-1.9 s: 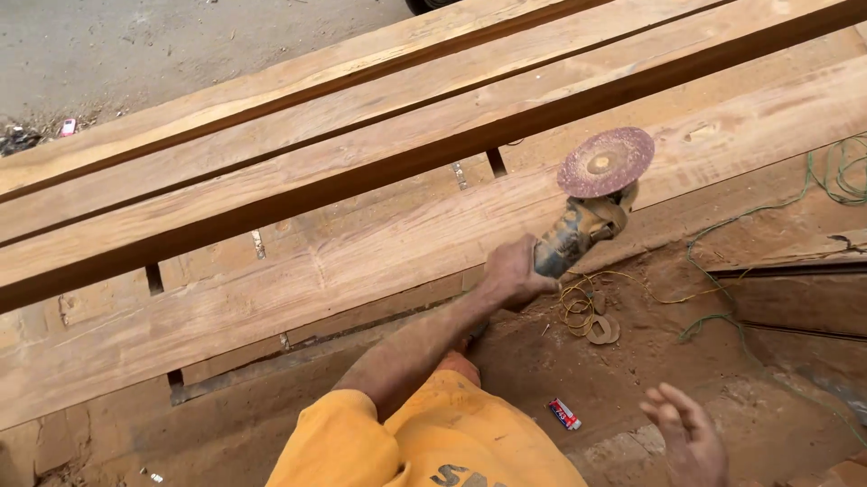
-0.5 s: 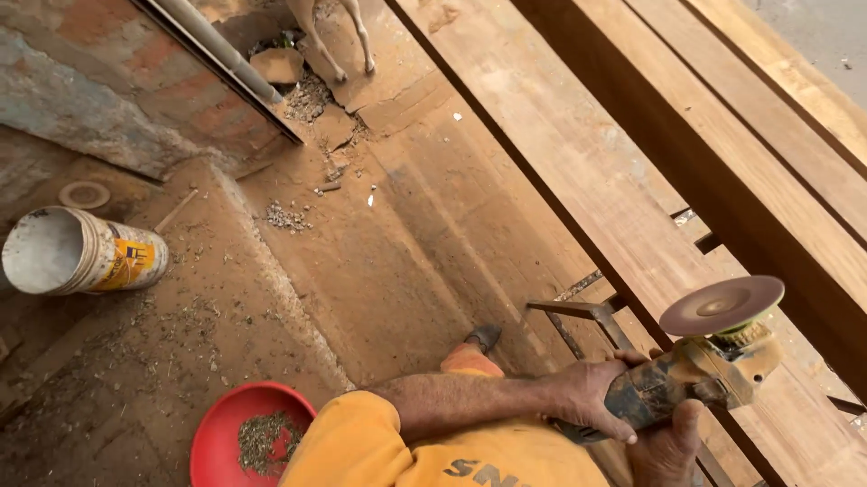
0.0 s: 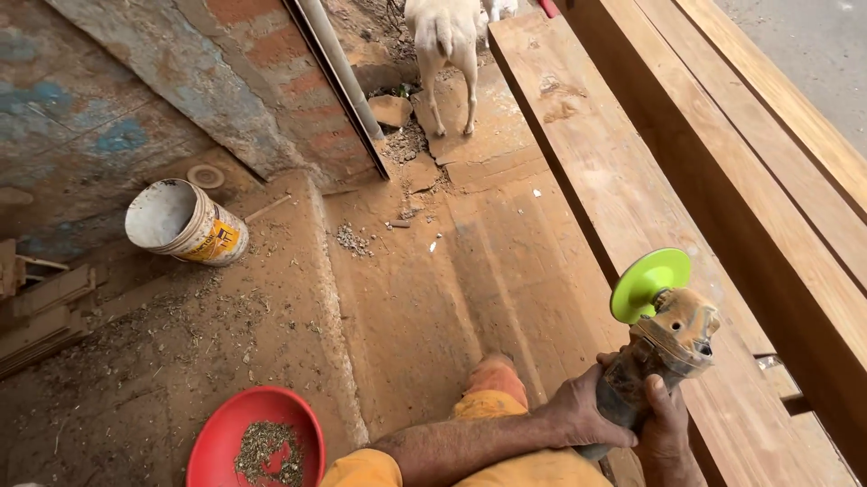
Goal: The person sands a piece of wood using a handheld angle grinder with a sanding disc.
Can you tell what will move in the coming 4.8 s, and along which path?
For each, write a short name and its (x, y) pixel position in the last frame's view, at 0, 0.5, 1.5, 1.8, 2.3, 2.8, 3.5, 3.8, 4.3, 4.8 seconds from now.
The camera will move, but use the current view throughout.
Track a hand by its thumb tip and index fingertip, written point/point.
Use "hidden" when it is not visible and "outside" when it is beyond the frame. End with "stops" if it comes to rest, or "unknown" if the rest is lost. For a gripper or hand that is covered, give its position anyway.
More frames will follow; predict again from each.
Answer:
angle grinder with green sanding disc: (653, 352) (518, 148) (512, 127) (515, 127) (511, 131) (506, 135) (524, 137) (507, 138) (517, 131) (525, 137)
left hand: (633, 440)/(617, 372) (513, 176)/(518, 183) (504, 132)/(511, 154) (507, 135)/(513, 161) (500, 138)/(507, 160) (498, 141)/(506, 166) (514, 146)/(520, 174) (496, 140)/(504, 165) (506, 136)/(513, 164) (514, 144)/(518, 170)
right hand: (652, 373)/(634, 344) (513, 149)/(509, 160) (509, 119)/(508, 136) (511, 119)/(511, 137) (500, 122)/(501, 140) (500, 132)/(503, 149) (516, 125)/(516, 143) (498, 132)/(499, 149) (509, 124)/(509, 141) (517, 128)/(516, 146)

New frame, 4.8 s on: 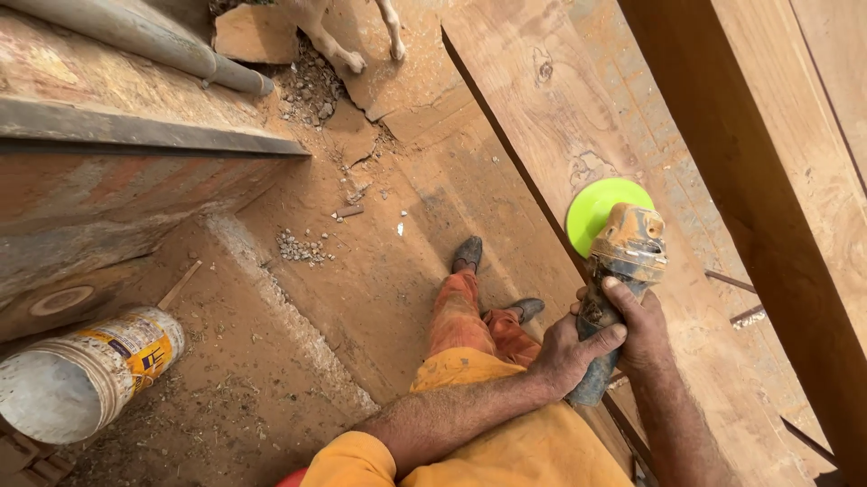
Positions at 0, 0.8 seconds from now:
angle grinder with green sanding disc: (619, 273) (575, 175)
left hand: (619, 327)/(606, 317) (586, 214)/(589, 219)
right hand: (612, 275)/(594, 267) (565, 168)/(561, 176)

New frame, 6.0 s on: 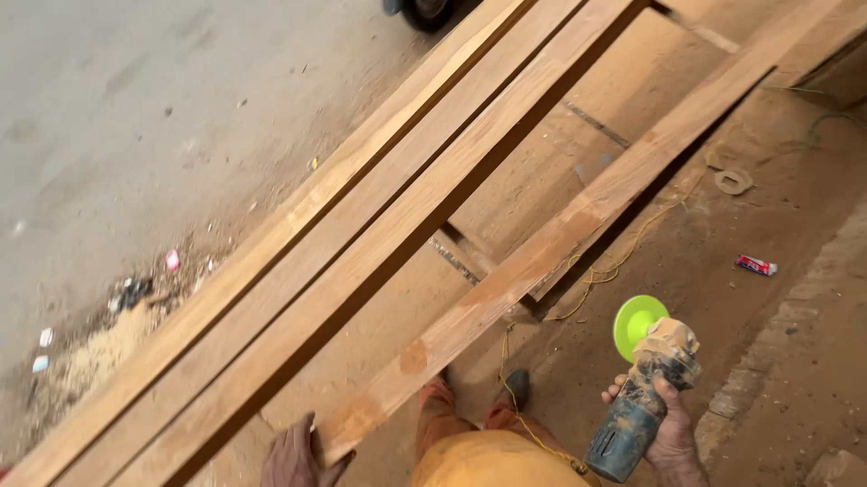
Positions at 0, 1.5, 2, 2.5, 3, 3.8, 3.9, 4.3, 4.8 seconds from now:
angle grinder with green sanding disc: (646, 386) outside outside outside outside (295, 478) (341, 461) outside (404, 472)
long wooden plank: (562, 237) outside stops
left hand: (347, 431)/(306, 392) outside outside outside outside outside/(333, 479) outside/(372, 460) outside outside/(424, 484)
right hand: (656, 376)/(633, 366) outside outside outside outside outside/(302, 473) (327, 482)/(343, 455) outside outside/(412, 473)

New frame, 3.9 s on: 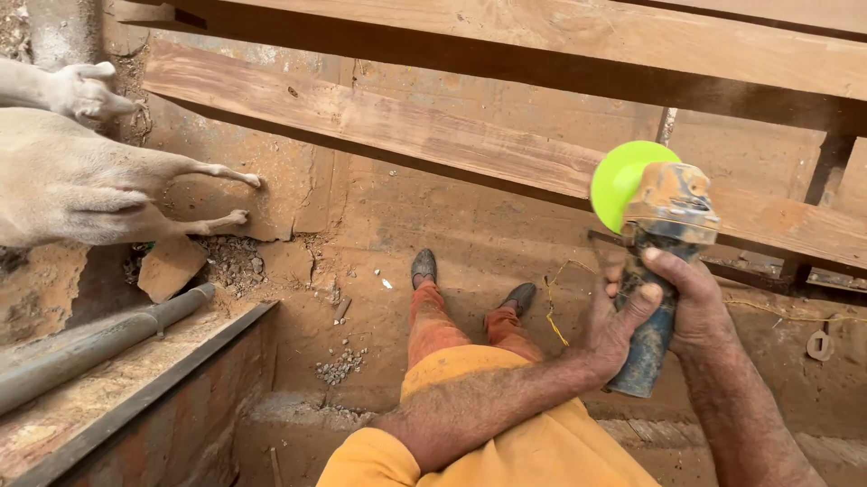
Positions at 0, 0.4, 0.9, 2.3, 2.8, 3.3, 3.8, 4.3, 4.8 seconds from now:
angle grinder with green sanding disc: (660, 246) (527, 241) (709, 304) (838, 280) (738, 252) (672, 225) (802, 277) outside (793, 277)
left hand: (651, 291)/(628, 271) (526, 295)/(543, 288) (707, 355)/(681, 328) (850, 323)/(793, 310) (756, 312)/(714, 286) (667, 279)/(645, 266) (821, 336)/(802, 319) outside (812, 319)/(790, 317)
right hand: (656, 253)/(633, 244) (518, 263)/(518, 243) (697, 323)/(673, 310) (838, 287)/(802, 279) (737, 282)/(701, 261) (643, 240)/(620, 235) (811, 309)/(774, 272) outside (836, 295)/(772, 271)

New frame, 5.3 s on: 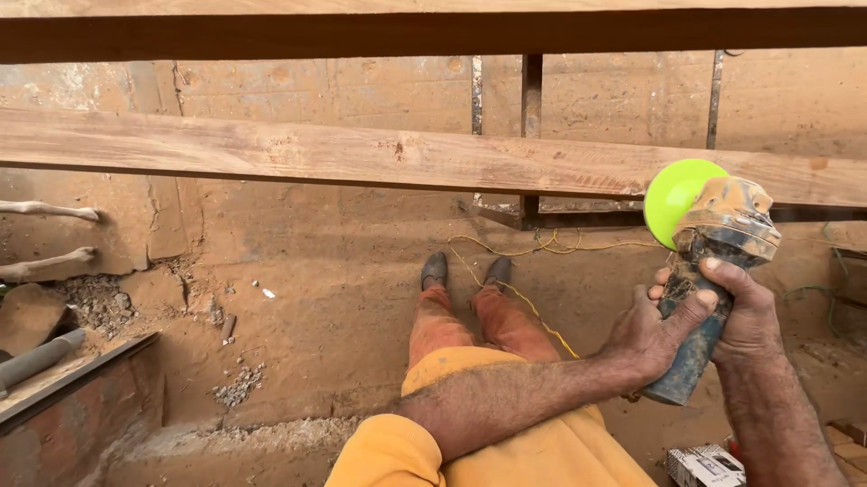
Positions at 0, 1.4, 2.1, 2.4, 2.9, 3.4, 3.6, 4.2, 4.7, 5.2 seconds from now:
angle grinder with green sanding disc: (711, 260) (567, 216) (611, 203) (604, 191) (780, 229) (680, 205) (741, 219) (497, 196) (766, 223) (349, 222)
left hand: (708, 303)/(659, 303) (577, 264)/(600, 260) (620, 249)/(614, 244) (620, 239)/(611, 226) (781, 259)/(746, 266) (690, 253)/(667, 232) (743, 250)/(712, 259) (502, 236)/(538, 236) (776, 254)/(740, 260) (355, 267)/(405, 251)
right hand: (712, 265)/(678, 254) (572, 235)/(553, 217) (609, 220)/(588, 212) (605, 214)/(581, 201) (778, 226)/(740, 224) (676, 223)/(643, 209) (734, 224)/(703, 216) (498, 211)/(488, 195) (767, 219)/(737, 214) (327, 247)/(348, 222)

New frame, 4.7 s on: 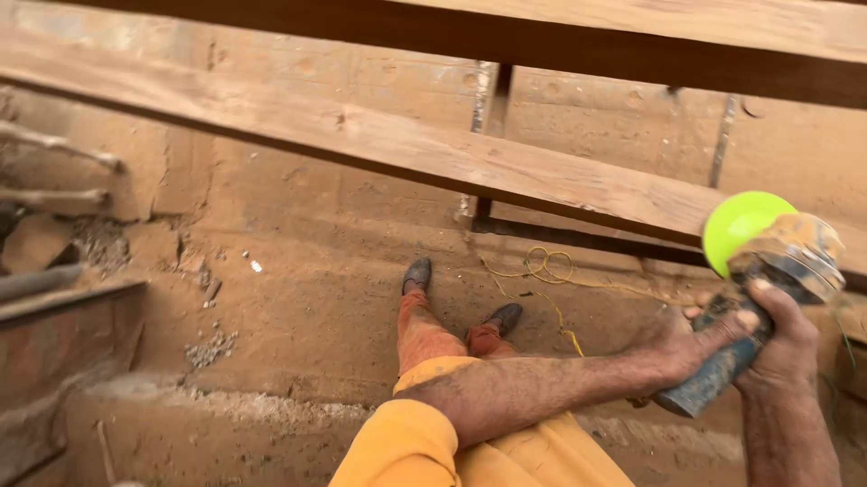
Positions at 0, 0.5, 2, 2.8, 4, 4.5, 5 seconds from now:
angle grinder with green sanding disc: (759, 291) (330, 186) (619, 253) outside outside outside outside
long wooden plank: (555, 183) (555, 183) (555, 183) (555, 183) (814, 236) (826, 247) (824, 250)
left hand: (756, 324)/(724, 325) (324, 230)/(382, 229) (615, 313)/(636, 300) outside (745, 234)/(772, 176) (754, 252)/(761, 183) (733, 231)/(747, 178)
right hand: (760, 287)/(733, 275) (298, 203)/(332, 188) (632, 288)/(605, 244) outside outside outside outside

